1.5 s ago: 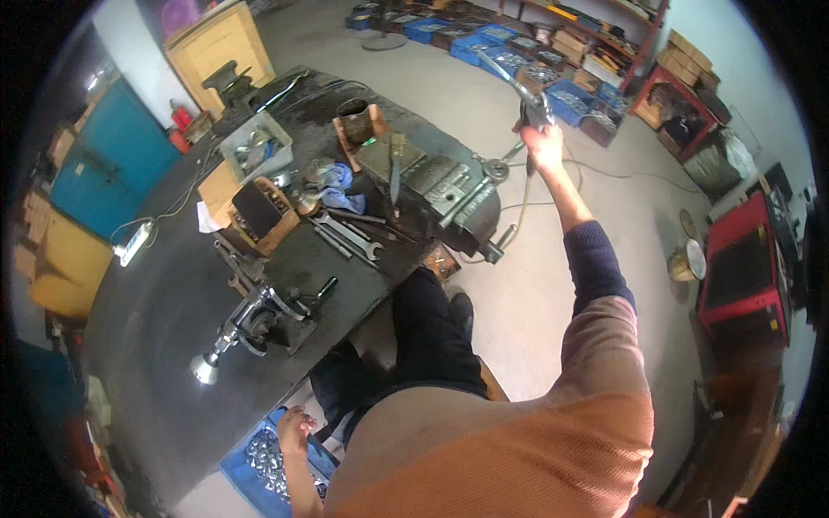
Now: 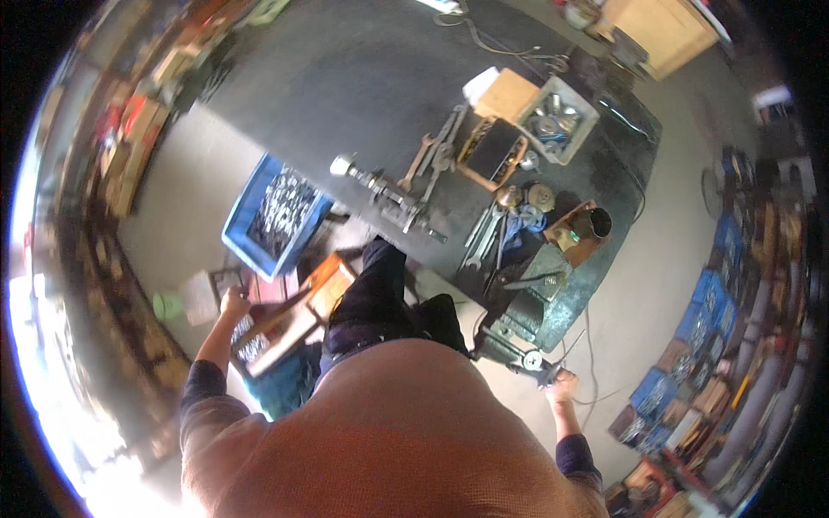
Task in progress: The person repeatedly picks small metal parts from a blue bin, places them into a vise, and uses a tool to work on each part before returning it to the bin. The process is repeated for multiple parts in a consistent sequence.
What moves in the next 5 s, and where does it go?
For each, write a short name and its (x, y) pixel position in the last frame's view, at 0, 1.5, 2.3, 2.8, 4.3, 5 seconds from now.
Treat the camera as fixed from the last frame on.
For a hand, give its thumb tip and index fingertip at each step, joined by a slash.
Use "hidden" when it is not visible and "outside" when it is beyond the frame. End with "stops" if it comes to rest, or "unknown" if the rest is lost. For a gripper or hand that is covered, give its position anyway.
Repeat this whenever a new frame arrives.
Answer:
blue plastic bin of metal fittings: (280, 215) (280, 215) (280, 215) (279, 218) (294, 227) (291, 242)
wooden chair: (308, 311) (357, 422) (357, 410) (319, 390) stops
blue denim garment: (281, 383) (334, 490) (339, 484) (265, 435) stops
metal hand tool with a long nozzle: (541, 374) (433, 266) stops
left hand: (247, 301)/(247, 296) (340, 500)/(343, 503) (343, 493)/(346, 495) (240, 317)/(242, 313) (264, 273)/(264, 272) (250, 269)/(249, 265)
right hand: (542, 372)/(549, 377) (586, 364)/(588, 354) (366, 295)/(367, 297) (304, 225)/(309, 204) (348, 207)/(351, 204) (331, 219)/(332, 215)

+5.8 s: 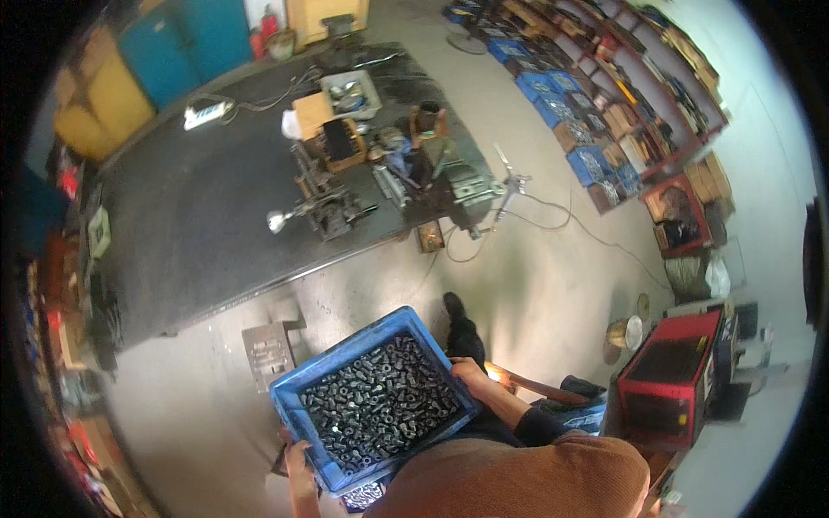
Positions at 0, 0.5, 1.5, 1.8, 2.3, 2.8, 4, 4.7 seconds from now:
blue plastic bin of metal fittings: (374, 399) (439, 375) (584, 259) (575, 200) (547, 129) (511, 108) (470, 146) (472, 151)
left hand: (305, 437)/(302, 425) (330, 407)/(331, 403) (529, 229)/(526, 234) (519, 182)/(516, 186) (501, 119)/(498, 124) (468, 99)/(468, 105) (455, 128)/(452, 131) (462, 127)/(457, 131)
right hand: (446, 367)/(438, 361) (525, 366)/(513, 364) (625, 326)/(622, 319) (615, 252)/(610, 245) (580, 165)/(577, 161) (544, 133)/(543, 134) (494, 161)/(494, 162) (507, 163)/(507, 162)

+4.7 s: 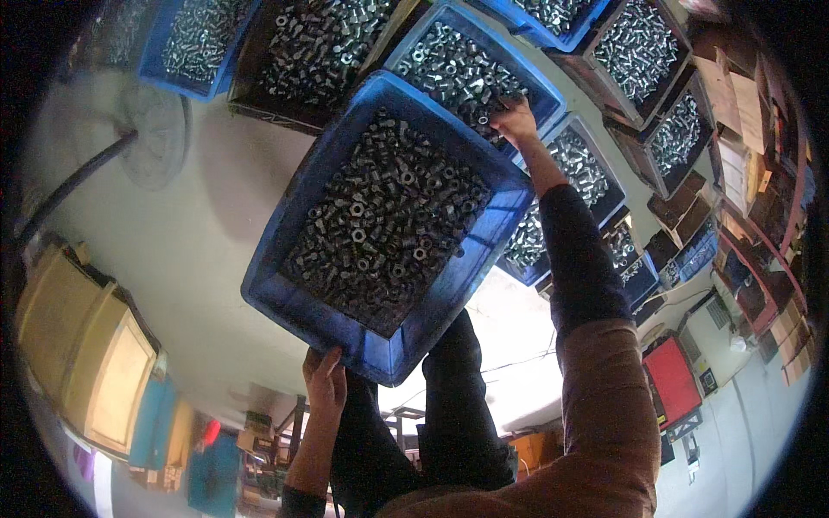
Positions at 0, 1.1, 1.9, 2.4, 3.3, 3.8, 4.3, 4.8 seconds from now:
blue plastic bin of metal fittings: (386, 227) (387, 206) (383, 206) (391, 204) (383, 210) (369, 271) (394, 336) (401, 319)
small metal fitting: (499, 117) (575, 177) (587, 173) hidden hidden hidden hidden hidden
left hand: (338, 355)/(328, 336) (333, 325)/(325, 310) (333, 324)/(326, 303) (339, 325)/(331, 310) (356, 319)/(346, 298) (310, 359)/(310, 341) (339, 425)/(330, 401) (346, 421)/(334, 394)
right hand: (494, 122)/(493, 118) (615, 202)/(597, 174) (613, 211)/(604, 174) (575, 165)/(554, 137) (506, 170)/(506, 114) (499, 199)/(483, 150) (506, 265)/(498, 223) (506, 234)/(491, 195)

